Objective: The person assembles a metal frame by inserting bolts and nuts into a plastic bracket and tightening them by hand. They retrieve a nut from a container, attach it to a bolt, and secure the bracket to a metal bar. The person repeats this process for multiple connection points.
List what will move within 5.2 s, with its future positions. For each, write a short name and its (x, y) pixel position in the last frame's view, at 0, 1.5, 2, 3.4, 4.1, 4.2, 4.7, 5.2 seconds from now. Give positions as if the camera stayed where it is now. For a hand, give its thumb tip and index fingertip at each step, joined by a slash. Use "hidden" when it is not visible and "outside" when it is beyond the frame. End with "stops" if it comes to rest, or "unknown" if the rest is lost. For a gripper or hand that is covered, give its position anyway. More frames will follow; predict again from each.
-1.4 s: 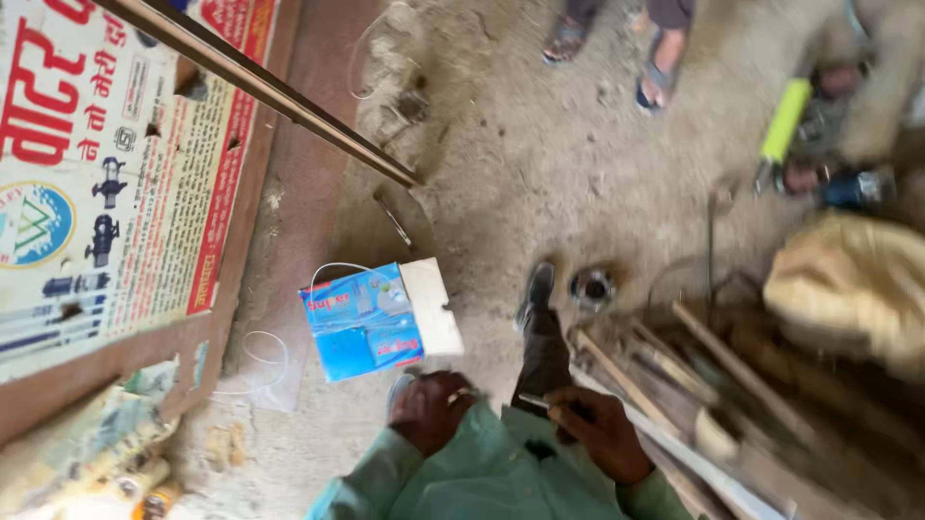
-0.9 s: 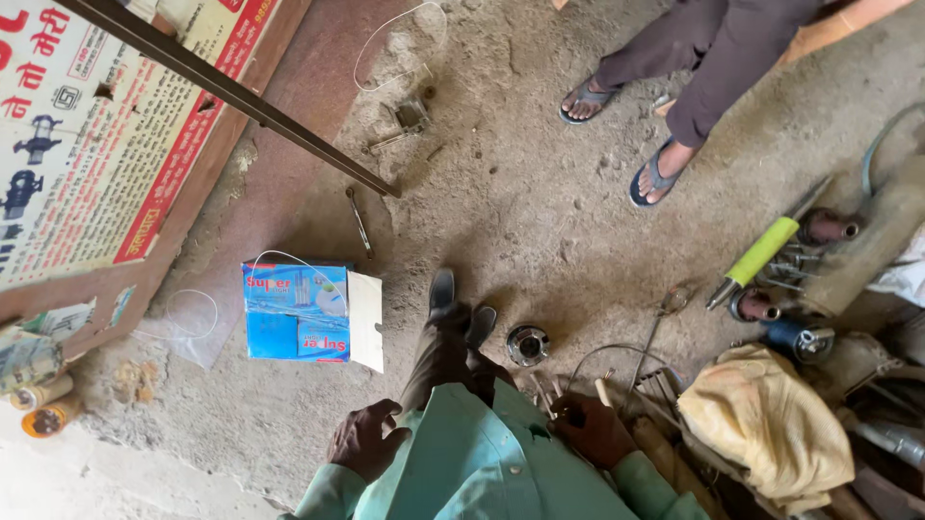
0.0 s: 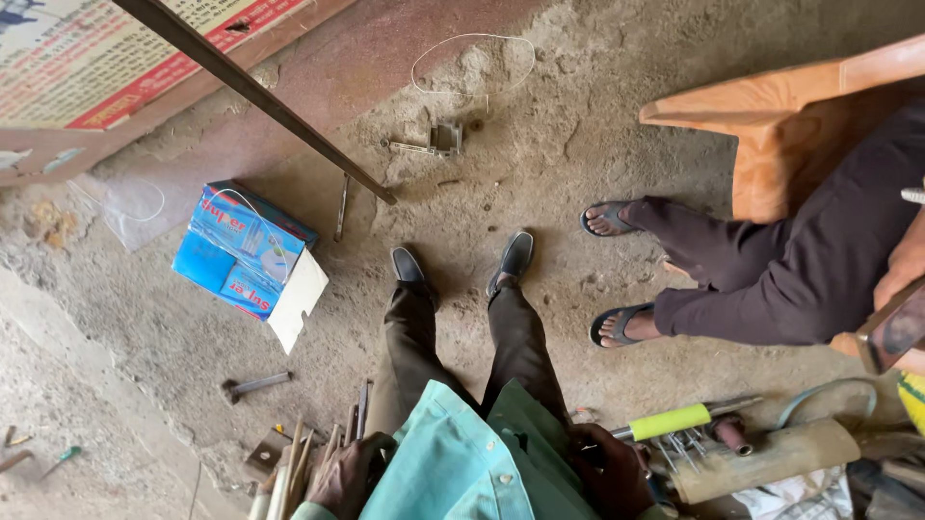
long steel bolt: hidden hidden (463, 176) (457, 192) (456, 189) (460, 189) (447, 145) (450, 140)
left hand: (386, 466)/(393, 446) (466, 230)/(467, 227) (465, 179)/(464, 176) (450, 193)/(451, 190) (460, 194)/(460, 190) (460, 194)/(459, 188) (438, 136)/(435, 135) (440, 132)/(438, 133)
right hand: (572, 458)/(573, 427) (475, 234)/(472, 234) (479, 184)/(471, 174) (472, 200)/(469, 193) (468, 193)/(467, 190) (469, 191)/(468, 189) (482, 160)/(477, 156) (466, 156)/(461, 139)

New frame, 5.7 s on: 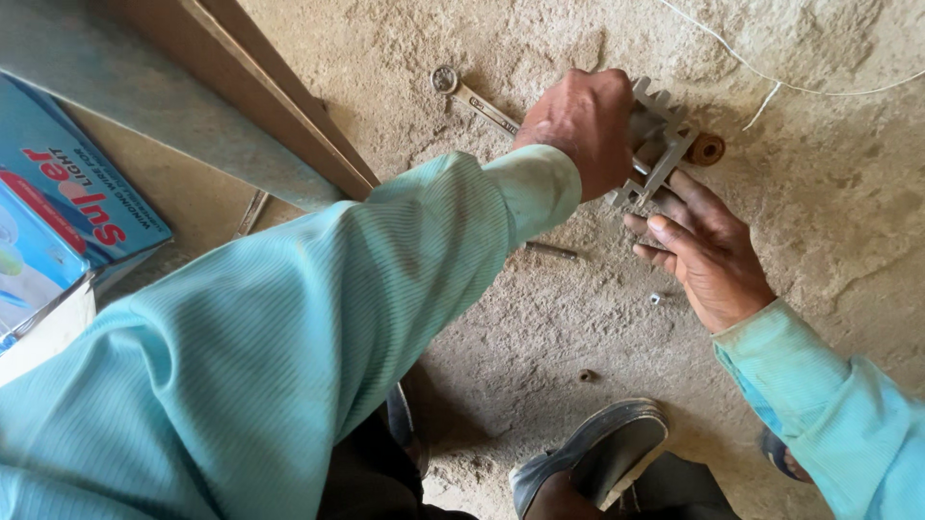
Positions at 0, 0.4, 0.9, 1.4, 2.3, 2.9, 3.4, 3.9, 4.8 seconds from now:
gray notched bracket: (653, 144) (634, 145) (653, 166) (640, 191) (657, 229) (646, 228) (649, 235) (664, 226) (688, 233)
long steel bolt: (640, 168) (634, 106) (619, 132) (640, 190) (666, 257) (672, 257) hidden hidden (638, 257)
left hand: (652, 134)/(635, 130) (586, 108)/(581, 104) (571, 129)/(563, 131) (605, 183)/(592, 180) (642, 245)/(633, 243) (659, 254)/(657, 253) (655, 271)/(671, 244) (643, 240)/(625, 217) (640, 206)/(643, 179)
right hand: (662, 230)/(664, 172) (660, 191)/(711, 110) (655, 208)/(729, 115) (680, 188)/(691, 177) (668, 267)/(677, 251) (671, 272)/(679, 246) (699, 268)/(700, 254) (663, 285)/(688, 270) (661, 298)/(679, 255)

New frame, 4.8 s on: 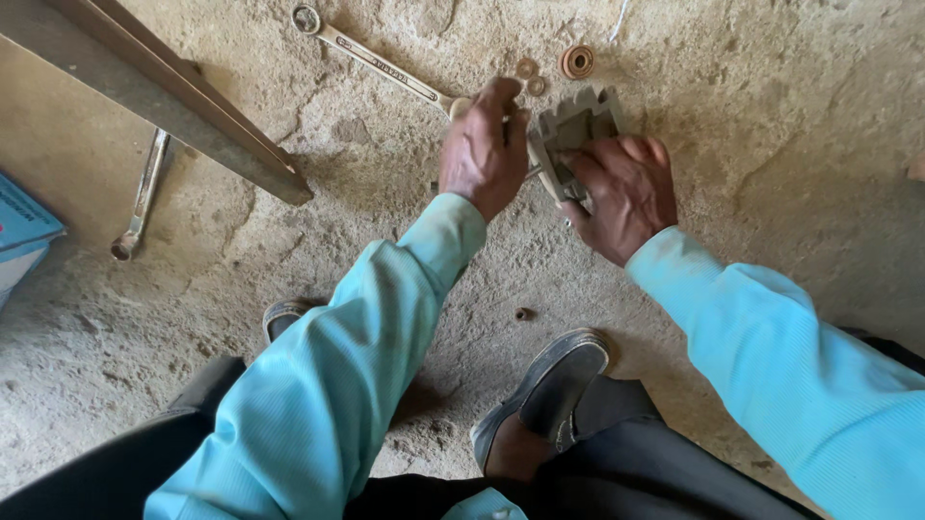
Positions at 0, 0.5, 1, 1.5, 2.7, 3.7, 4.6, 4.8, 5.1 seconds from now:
gray notched bracket: (575, 142) (583, 143) (596, 173) (607, 195) (651, 176) (611, 160) (455, 114) (438, 143) (375, 161)
long steel bolt: (532, 172) hidden hidden hidden (605, 166) (577, 136) (407, 90) (391, 118) (320, 134)
left hand: (518, 116)/(517, 90) (533, 166)/(540, 158) (556, 183)/(554, 184) (564, 201)/(560, 204) (449, 171)/(458, 170) (341, 414)/(348, 334) (124, 214)/(135, 177) (64, 166)/(78, 134) outside
right hand: (563, 210)/(567, 161) (555, 201)/(557, 164) (568, 242)/(588, 180) (582, 245)/(598, 193) (616, 216)/(641, 165) (597, 205)/(613, 147) (451, 191)/(459, 106) (428, 213)/(446, 128) (369, 233)/(380, 136)

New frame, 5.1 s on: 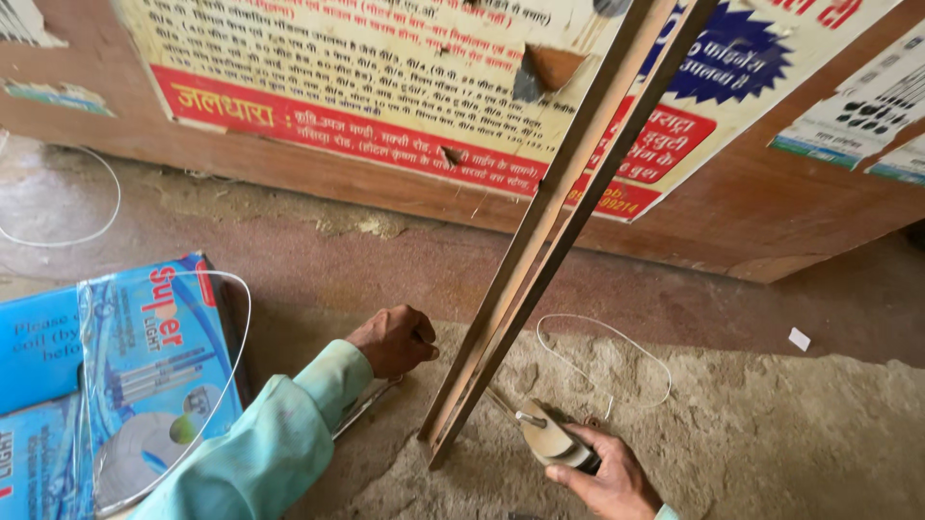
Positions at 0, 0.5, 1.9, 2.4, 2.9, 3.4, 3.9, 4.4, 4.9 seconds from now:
gray notched bracket: (556, 438) (540, 392) (554, 302) (550, 306) (549, 308) (548, 310) (536, 313) (536, 303) (545, 307)
long steel bolt: (530, 420) (511, 376) hidden hidden hidden (497, 305) stops
left hand: (433, 353)/(426, 342) (435, 344)/(424, 335) (504, 312)/(506, 306) (504, 308)/(508, 307) (505, 306)/(505, 307) (444, 317)/(441, 344) (518, 466)/(527, 456) (594, 440)/(592, 427) (571, 495)/(576, 488)
right hand: (552, 472)/(554, 428) (542, 423)/(543, 381) (538, 339)/(550, 313) (531, 346)/(545, 313) (528, 344)/(540, 319) (530, 337)/(543, 328) (526, 348)/(541, 312) (520, 349)/(537, 313) (525, 336)/(541, 317)

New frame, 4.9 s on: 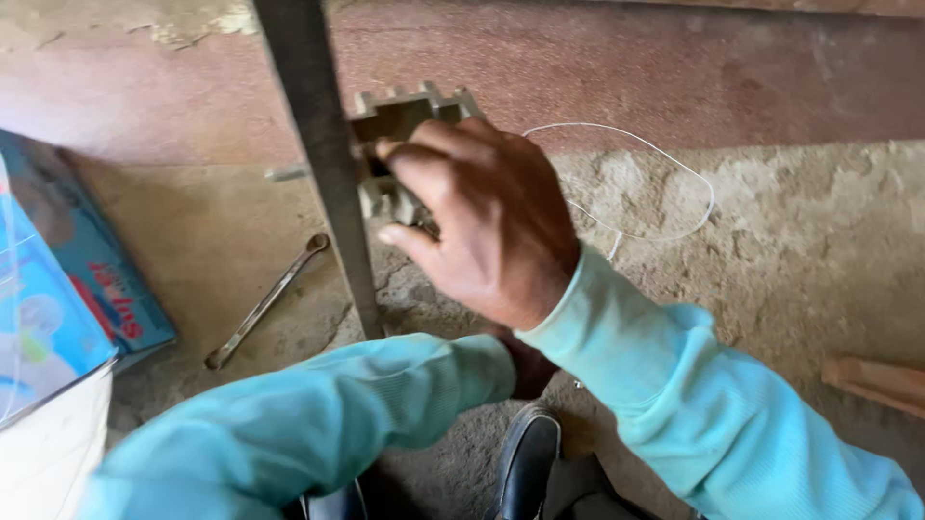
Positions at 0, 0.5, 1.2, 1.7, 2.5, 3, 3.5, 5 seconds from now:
gray notched bracket: (409, 156) (398, 195) (372, 202) (383, 199) (389, 193) (386, 179) (369, 172) (380, 196)
long steel bolt: (288, 173) (312, 175) (302, 172) (294, 175) (279, 180) (287, 186) (271, 183) (296, 190)
round brown spacer: hidden (223, 197) (408, 150) (378, 151) (328, 154) hidden hidden (374, 156)
small rusty washer: hidden (546, 273) (546, 273) (546, 273) hidden hidden hidden (268, 200)
small rusty washer: hidden (552, 286) (552, 286) (552, 286) hidden hidden hidden (251, 209)
left hand: (531, 374)/(541, 362) (222, 233)/(216, 191) (291, 200)/(260, 149) (324, 200)/(328, 172) (421, 379)/(427, 373) (546, 287)/(539, 282) (558, 286)/(549, 281) (260, 193)/(273, 192)
right hand: (375, 220)/(400, 178) (377, 238)/(378, 201) (364, 241)/(341, 187) (372, 237)/(355, 183) (374, 234)/(379, 198) (392, 233)/(393, 165) (372, 226)/(375, 154) (371, 243)/(357, 198)

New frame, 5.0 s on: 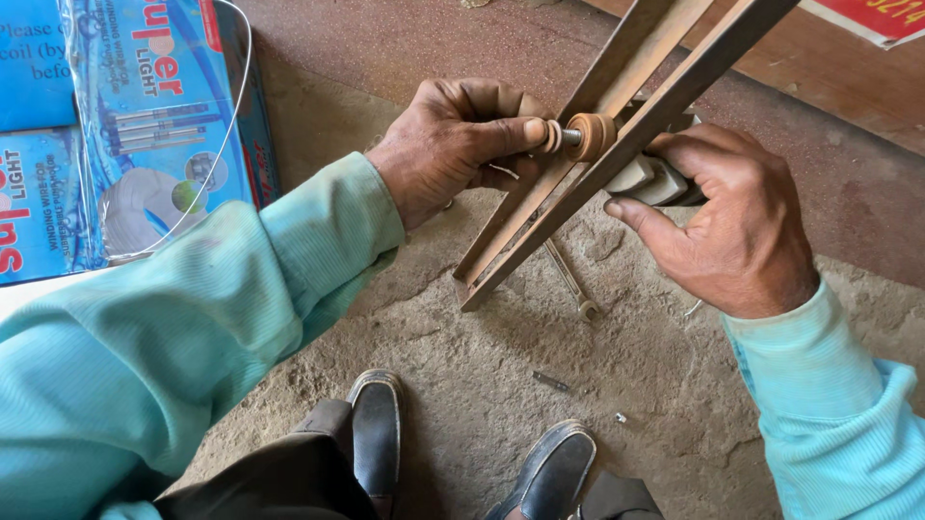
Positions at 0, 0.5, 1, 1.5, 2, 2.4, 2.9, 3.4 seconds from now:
gray notched bracket: (653, 169) (651, 169) (649, 170) (649, 169) (650, 168) (656, 166) (678, 147) (674, 145)
left hand: (544, 128)/(547, 131) (556, 147)/(566, 122) (571, 151)/(579, 120) (555, 150)/(567, 121) (565, 149)/(570, 122) (559, 146)/(572, 127) (556, 148)/(563, 131) (563, 157)/(562, 138)
right hand: (616, 207)/(629, 163) (614, 204)/(626, 166) (614, 205)/(628, 166) (615, 203)/(626, 166) (614, 202)/(626, 164) (619, 198)/(633, 168) (610, 202)/(690, 104) (609, 215)/(674, 121)

